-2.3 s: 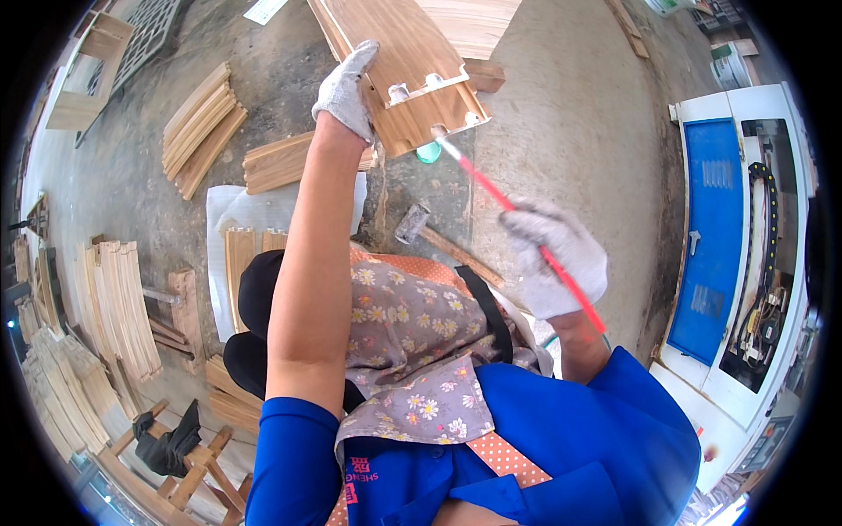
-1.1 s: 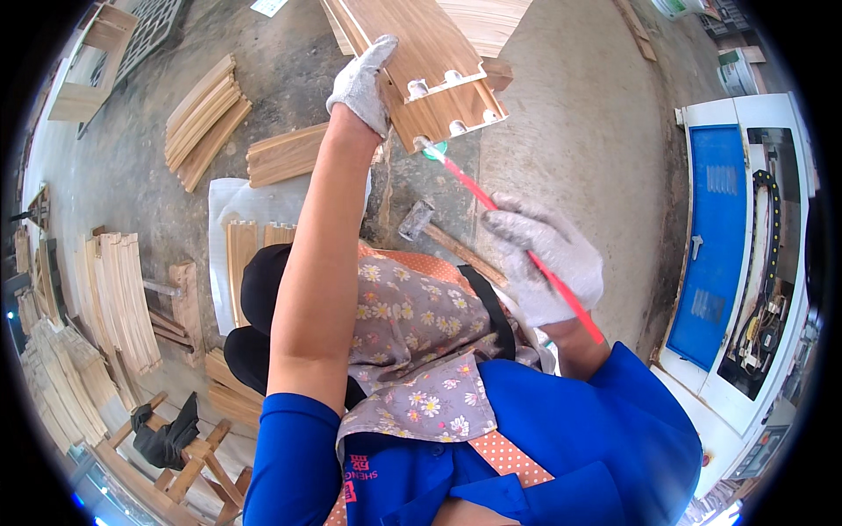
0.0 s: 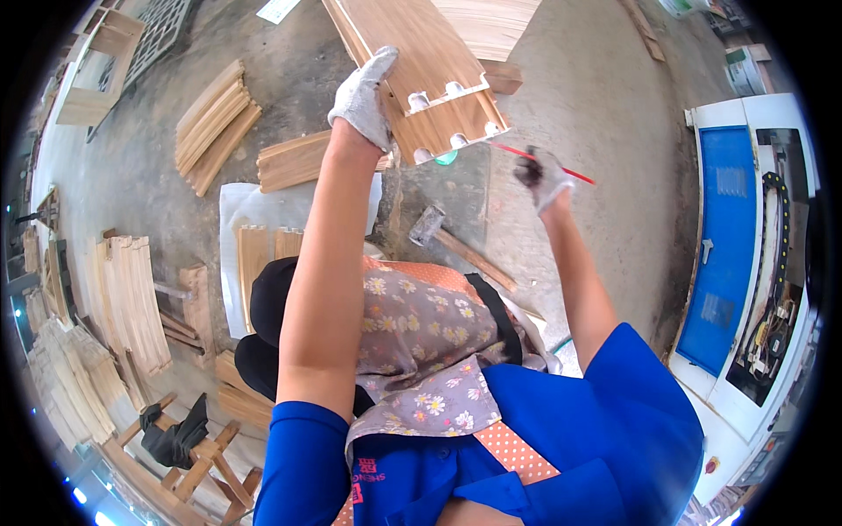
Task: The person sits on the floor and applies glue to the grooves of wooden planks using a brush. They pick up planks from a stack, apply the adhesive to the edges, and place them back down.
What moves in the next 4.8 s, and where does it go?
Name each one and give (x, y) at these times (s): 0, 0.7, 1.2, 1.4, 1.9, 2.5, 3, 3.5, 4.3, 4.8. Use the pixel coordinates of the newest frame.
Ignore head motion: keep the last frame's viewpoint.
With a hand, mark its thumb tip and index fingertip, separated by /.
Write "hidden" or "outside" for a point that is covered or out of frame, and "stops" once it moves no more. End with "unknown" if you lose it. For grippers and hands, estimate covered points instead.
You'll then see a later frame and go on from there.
red-handled glue brush: (537, 160) (482, 157) (485, 169) (485, 169) (485, 169) (485, 169) (485, 169) (485, 169) (490, 154) (502, 162)
long notched wooden plank: (405, 36) outside outside outside (495, 102) (408, 79) (377, 66) (377, 85) (397, 84) (395, 80)
long notched wooden plank: (449, 125) (472, 122) outside outside (486, 74) (451, 67) (429, 64) (435, 79) (456, 76) (454, 76)
left hand: (390, 54)/(393, 53) (425, 54)/(416, 52) (452, 110)/(424, 74) (475, 139)/(446, 95) (410, 122)/(378, 27) (384, 132)/(394, 113) (355, 66)/(369, 66) (351, 78)/(365, 77) (361, 66)/(377, 64) (361, 67)/(373, 65)
right hand: (540, 151)/(531, 151) (485, 156)/(480, 164) outside/(504, 10) outside (558, 116)/(553, 68) outside (430, 68)/(423, 87) (466, 166)/(464, 181) (487, 146)/(483, 151) (514, 156)/(502, 157)

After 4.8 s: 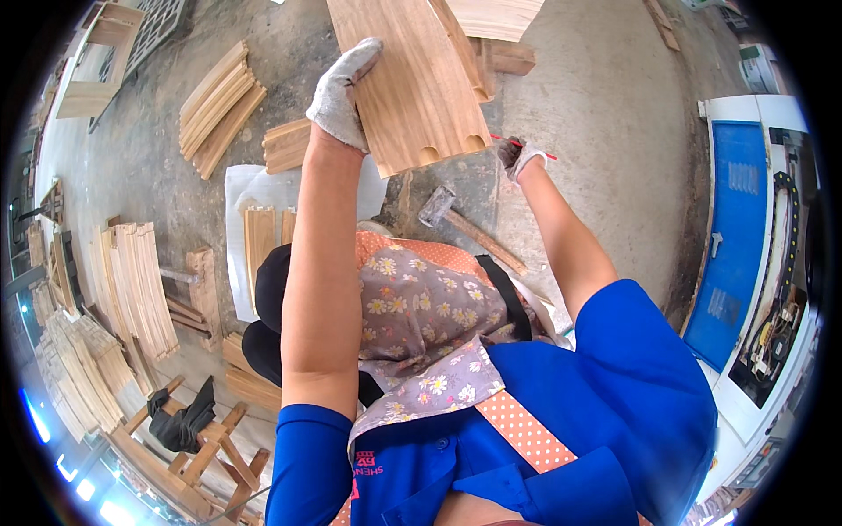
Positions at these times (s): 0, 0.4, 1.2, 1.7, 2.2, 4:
red-handled glue brush: (513, 143) (560, 155) (617, 193) (623, 264) (618, 254) (533, 304)
long notched wooden plank: (401, 59) (405, 43) (418, 33) (418, 32) (425, 34) (437, 39)
long notched wooden plank: (464, 55) (467, 47) (481, 32) (483, 33) (489, 35) (506, 43)
left hand: (366, 46)/(378, 44) (377, 38)/(387, 34) (398, 28)/(408, 25) (400, 26)/(412, 25) (404, 27)/(410, 23) (415, 27)/(420, 26)
right hand: (523, 137)/(512, 138) (587, 148)/(577, 156) (654, 187)/(617, 177) (595, 226)/(602, 215) (624, 257)/(624, 234) (534, 266)/(528, 248)

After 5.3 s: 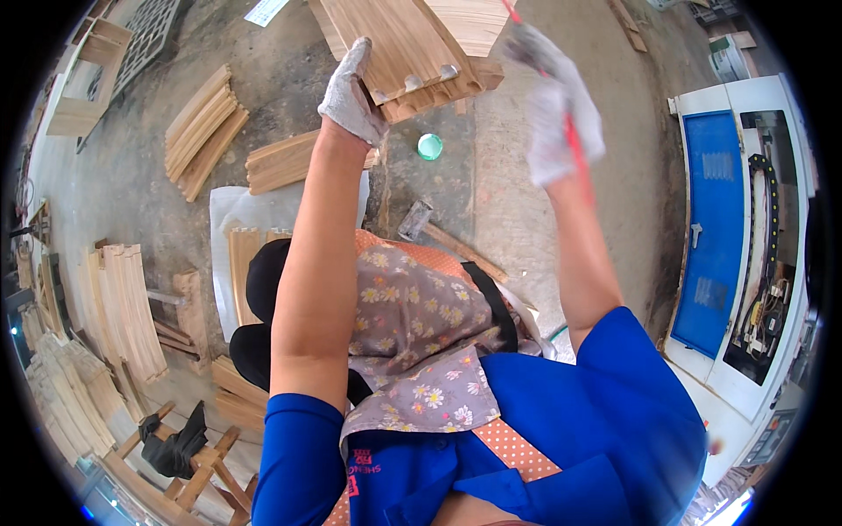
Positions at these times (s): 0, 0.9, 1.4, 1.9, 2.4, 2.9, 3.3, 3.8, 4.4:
red-handled glue brush: (546, 66) (539, 183) (552, 169) (549, 178) (519, 187) (515, 156) (454, 146) (465, 152) (540, 162)
long notched wooden plank: (387, 33) (392, 27) (393, 28) (400, 30) (397, 33) (394, 40) (407, 49) (405, 47) (406, 35)
left hand: (363, 44)/(382, 40) (371, 46)/(383, 43) (371, 41)/(384, 41) (374, 41)/(390, 40) (375, 43)/(389, 41) (368, 46)/(381, 43) (372, 49)/(384, 47) (375, 46)/(388, 45) (385, 41)/(398, 42)
right hand: (522, 81)/(517, 47) (536, 183)/(526, 166) (547, 177)/(543, 158) (545, 188)/(539, 173) (521, 186)/(510, 170) (523, 152)/(511, 148) (447, 144)/(447, 145) (460, 147)/(454, 148) (583, 177)/(563, 169)

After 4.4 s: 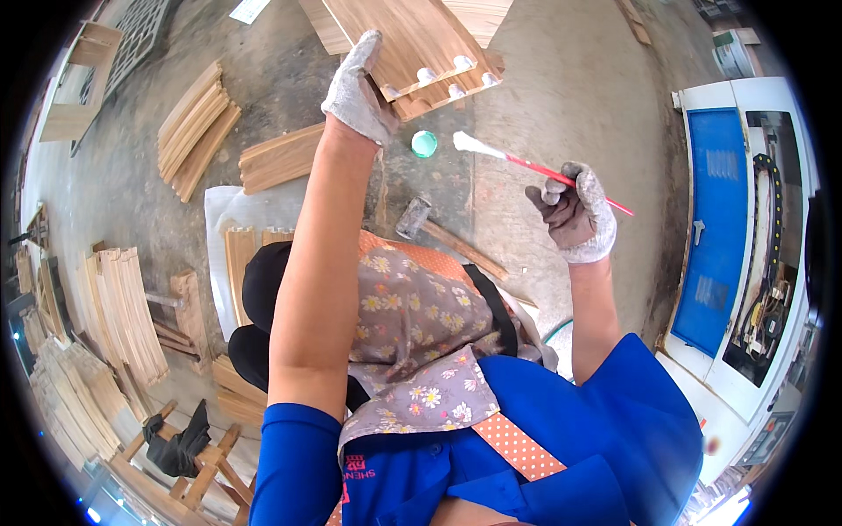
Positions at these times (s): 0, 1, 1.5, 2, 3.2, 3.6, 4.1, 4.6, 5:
red-handled glue brush: (545, 171) (541, 183) (542, 183) (590, 168) (458, 146) stops
long notched wooden plank: (399, 29) (395, 25) (393, 24) (390, 20) (382, 42) (352, 19) (327, 35) (190, 233) (175, 435)
long notched wooden plank: (439, 92) (438, 91) (438, 92) (434, 91) (420, 104) (406, 113) (361, 5) (237, 62) (168, 62)
left hand: (375, 37)/(390, 36) (374, 35)/(386, 32) (373, 37)/(390, 34) (371, 36)/(385, 32) (354, 48)/(368, 46) (338, 53)/(362, 54) (346, 124)/(339, 115) (182, 236)/(180, 227) (174, 405)/(171, 406)
right hand: (587, 181)/(567, 172) (541, 196)/(538, 175) (535, 180)/(528, 164) (581, 171)/(578, 151) (462, 147)/(460, 151) (491, 43)/(444, 69) (379, 53)/(379, 54) (274, 51)/(282, 48) (178, 99)/(180, 66)

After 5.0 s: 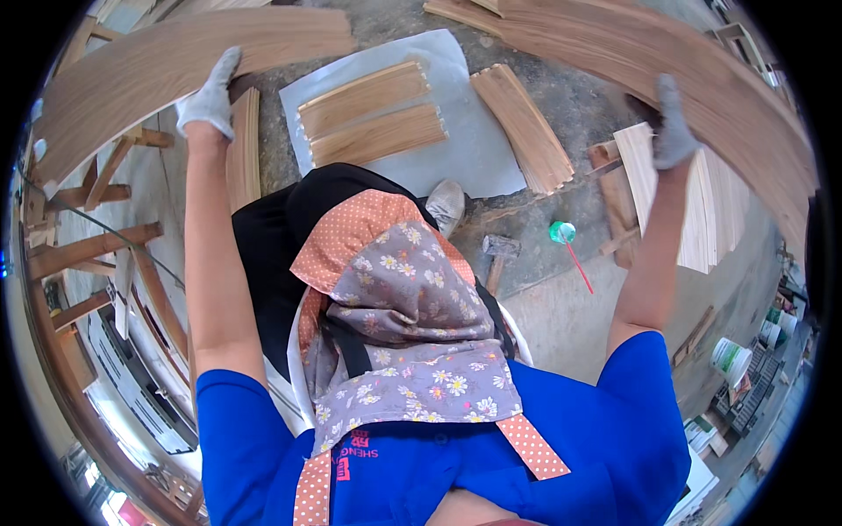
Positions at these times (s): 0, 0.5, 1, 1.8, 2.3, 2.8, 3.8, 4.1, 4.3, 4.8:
long notched wooden plank: (184, 63) (180, 115) (174, 111) (175, 103) (181, 98) (178, 107) (200, 143) (206, 137) (201, 130) (181, 121)
long notched wooden plank: (684, 72) (549, 63) (541, 61) (535, 59) (535, 60) (522, 56) (521, 64) (512, 66) (516, 60) (504, 51)
left hand: (239, 50)/(226, 46) (221, 112)/(203, 108) (218, 108)/(201, 104) (220, 102)/(203, 96) (221, 96)/(205, 93) (224, 108)/(208, 105) (237, 148)/(220, 145) (236, 142)/(222, 140) (235, 134)/(222, 130) (219, 118)/(204, 113)
right hand: (660, 79)/(668, 69) (503, 99)/(515, 94) (497, 93)/(506, 97) (489, 96)/(498, 98) (488, 100)/(499, 100) (480, 102)/(500, 101) (481, 99)/(498, 99) (488, 84)/(505, 78) (492, 80)/(508, 69) (486, 84)/(496, 82)

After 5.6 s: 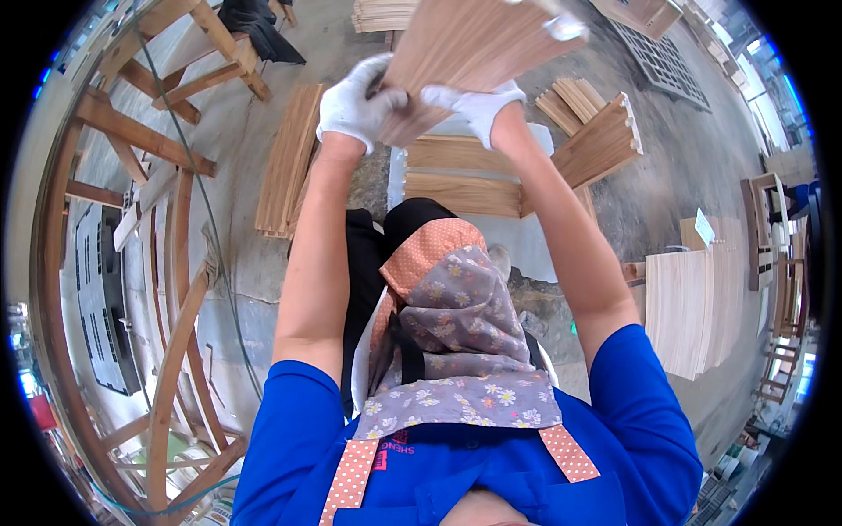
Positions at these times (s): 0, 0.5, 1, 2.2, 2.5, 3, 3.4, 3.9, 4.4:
long notched wooden plank: (454, 53) (401, 47) (300, 98) (333, 146) (342, 145) (335, 145) (337, 142) stops
left hand: (403, 87)/(384, 63) (360, 84)/(381, 75) (358, 129)/(338, 113) (372, 174)/(361, 167) (380, 176)/(370, 170) (374, 181)/(359, 170) (376, 179)/(362, 169) (382, 179)/(365, 168) (381, 179)/(369, 172)
right hand: (431, 90)/(447, 71) (489, 32)/(477, 23) (530, 314)/(533, 319) (508, 362)/(512, 362) (517, 359)/(518, 360) (520, 354)/(522, 356) (521, 354)/(522, 357) (519, 355)/(519, 358) (519, 357)/(526, 356)

